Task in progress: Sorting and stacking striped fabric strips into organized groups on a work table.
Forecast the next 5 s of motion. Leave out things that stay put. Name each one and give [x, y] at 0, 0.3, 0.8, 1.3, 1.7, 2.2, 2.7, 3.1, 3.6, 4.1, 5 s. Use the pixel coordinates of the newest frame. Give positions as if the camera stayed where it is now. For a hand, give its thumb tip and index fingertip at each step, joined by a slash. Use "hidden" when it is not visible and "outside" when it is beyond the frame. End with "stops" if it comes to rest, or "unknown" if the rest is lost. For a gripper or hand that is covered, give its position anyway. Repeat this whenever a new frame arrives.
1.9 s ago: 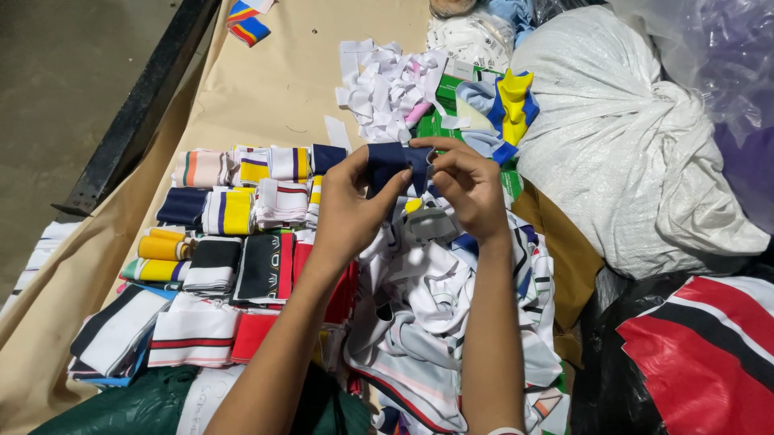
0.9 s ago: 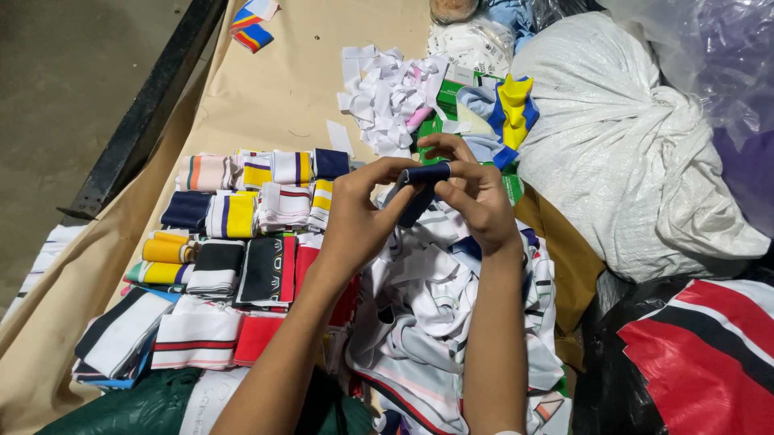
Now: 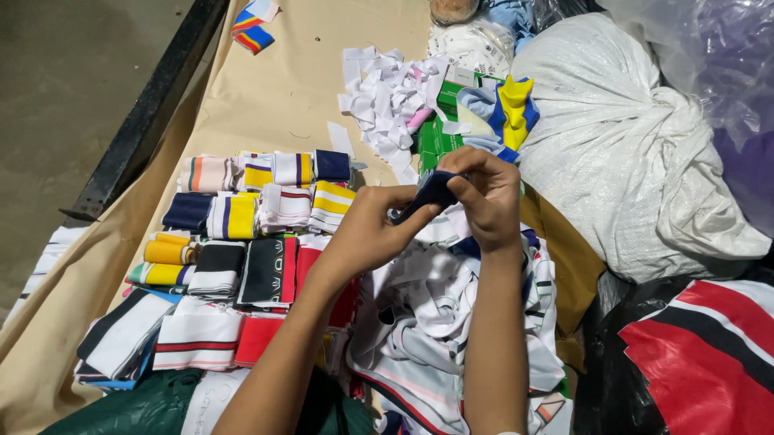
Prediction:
navy fabric strip: [429, 193] [424, 191] [334, 172] [330, 166] [395, 195] [413, 173] [410, 197] [404, 192] [407, 178] [408, 203] [392, 190]
left hand: [433, 208]/[436, 206] [420, 188]/[434, 194] [252, 129]/[267, 111] [232, 136]/[249, 124] [395, 164]/[399, 148] [405, 191]/[422, 152] [394, 194]/[413, 143] [408, 209]/[400, 211] [407, 184]/[396, 196] [429, 220]/[423, 221] [389, 165]/[416, 182]
right hand: [448, 178]/[451, 176] [454, 183]/[434, 159] [391, 218]/[391, 231] [413, 181]/[409, 222] [413, 171]/[409, 219] [428, 149]/[405, 193] [420, 174]/[410, 214] [433, 158]/[427, 187] [429, 168]/[429, 158] [418, 195]/[414, 189] [410, 175]/[412, 164]

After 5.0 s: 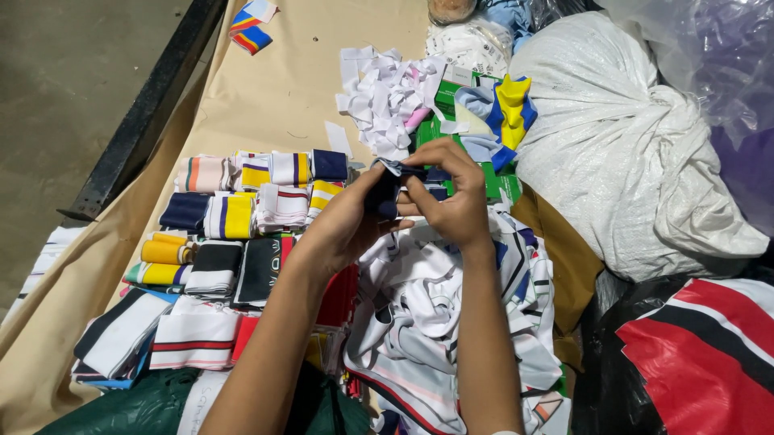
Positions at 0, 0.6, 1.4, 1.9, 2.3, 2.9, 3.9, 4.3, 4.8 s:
navy fabric strip: [387, 190] [364, 190] [379, 165] [317, 182] [315, 152] [182, 217] [262, 172] [279, 170] [249, 178]
left hand: [384, 164]/[412, 182] [359, 151]/[388, 159] [385, 184]/[384, 177] [290, 164]/[273, 150] [419, 218]/[418, 220] [412, 210]/[412, 239] [331, 144]/[377, 173] [367, 152]/[376, 174] [366, 160]/[382, 181]
right hand: [405, 174]/[406, 164] [360, 213]/[363, 198] [400, 156]/[391, 168] [324, 181]/[323, 182] [311, 149]/[315, 140] [160, 203]/[161, 200] [250, 164]/[245, 156] [269, 162]/[269, 151] [238, 172]/[236, 161]

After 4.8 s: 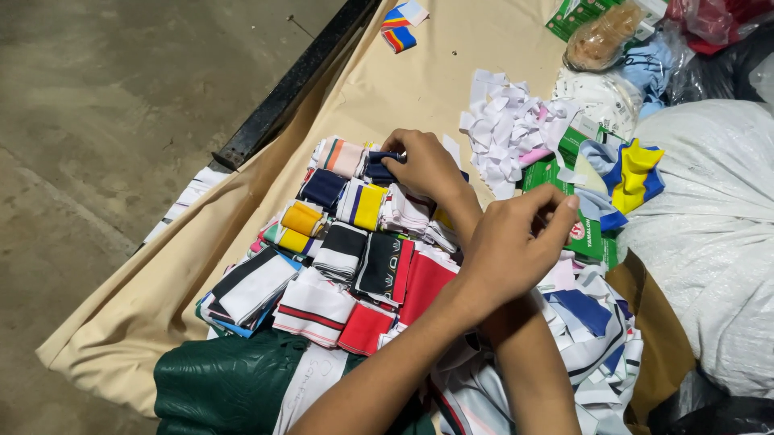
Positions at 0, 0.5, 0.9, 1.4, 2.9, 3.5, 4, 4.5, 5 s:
navy fabric strip: [381, 167] [385, 165] [379, 169] hidden [424, 172] stops
heap of loose striped fabric strips: [568, 338] [568, 338] [568, 338] [568, 338] [546, 357] [545, 367] [557, 352] [556, 356] [567, 388]
left hand: [572, 201]/[572, 223] [577, 210]/[574, 230] [577, 211]/[574, 230] [593, 216]/[583, 235] [513, 318]/[520, 307] [533, 353]/[529, 328] [530, 403]/[542, 341] [612, 391]/[578, 370] [621, 238]/[588, 241]
right hand: [386, 162]/[384, 151] [383, 157]/[381, 144] [376, 150]/[377, 153] [351, 149]/[334, 124] [518, 261]/[530, 265] [519, 264]/[517, 254] [508, 257]/[516, 234] [494, 285]/[489, 274] [496, 332]/[498, 289]

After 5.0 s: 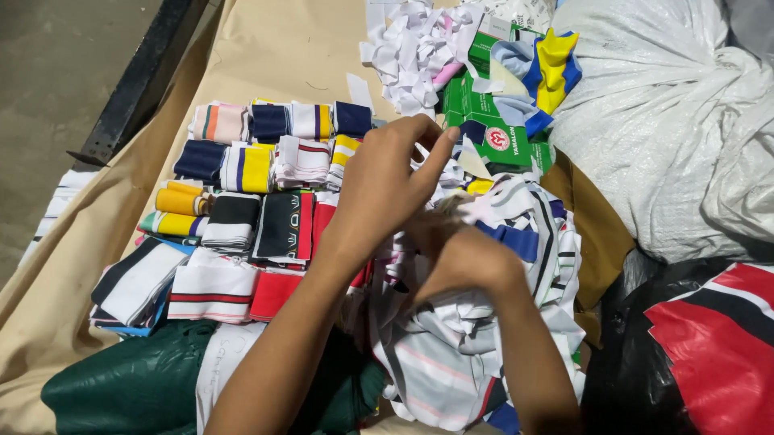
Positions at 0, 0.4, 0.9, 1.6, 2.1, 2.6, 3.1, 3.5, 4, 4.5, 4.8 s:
heap of loose striped fabric strips: [466, 304] [468, 303] [472, 283] [476, 294] [481, 288] [468, 288] stops
brown and white fabric strip: hidden hidden hidden hidden hidden [447, 138] [474, 138] [469, 131] [442, 112] [424, 142] [426, 150]
white strip with red stripe and yellow patch: hidden hidden hidden hidden hidden hidden hidden [503, 195] [521, 121] [486, 133] [518, 168]
left hand: [459, 135]/[443, 148] [460, 147]/[444, 160] [457, 150]/[439, 161] [452, 147]/[436, 159] [443, 130]/[430, 142] [442, 168]/[422, 125] [455, 162]/[464, 150] [457, 134]/[466, 115] [427, 107]/[437, 107] [470, 175]/[474, 164] [474, 154]/[475, 177]
right hand: [395, 269]/[390, 224] [421, 266]/[413, 249] [486, 224]/[494, 168] [455, 234]/[450, 215] [409, 149]/[417, 148] [462, 136]/[461, 124] [510, 120]/[509, 105] [471, 143]/[460, 121] [514, 100]/[505, 96] [479, 123]/[473, 121] [539, 162]/[532, 146]

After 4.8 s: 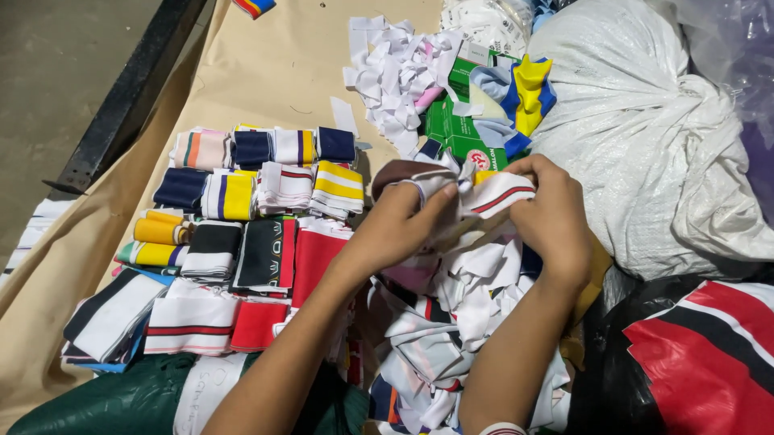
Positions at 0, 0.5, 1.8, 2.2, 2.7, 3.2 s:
brown and white fabric strip: [406, 181] [433, 180] [428, 170] [425, 170] [483, 157] [481, 183]
left hand: [452, 186]/[455, 206] [456, 224]/[430, 239] [438, 156]/[447, 143] [436, 158]/[448, 139] [474, 195]/[470, 249] [462, 242]/[464, 257]
right hand: [516, 191]/[509, 175] [456, 175]/[455, 173] [455, 159]/[459, 161] [414, 200]/[421, 194] [513, 124]/[507, 110] [523, 134]/[528, 118]

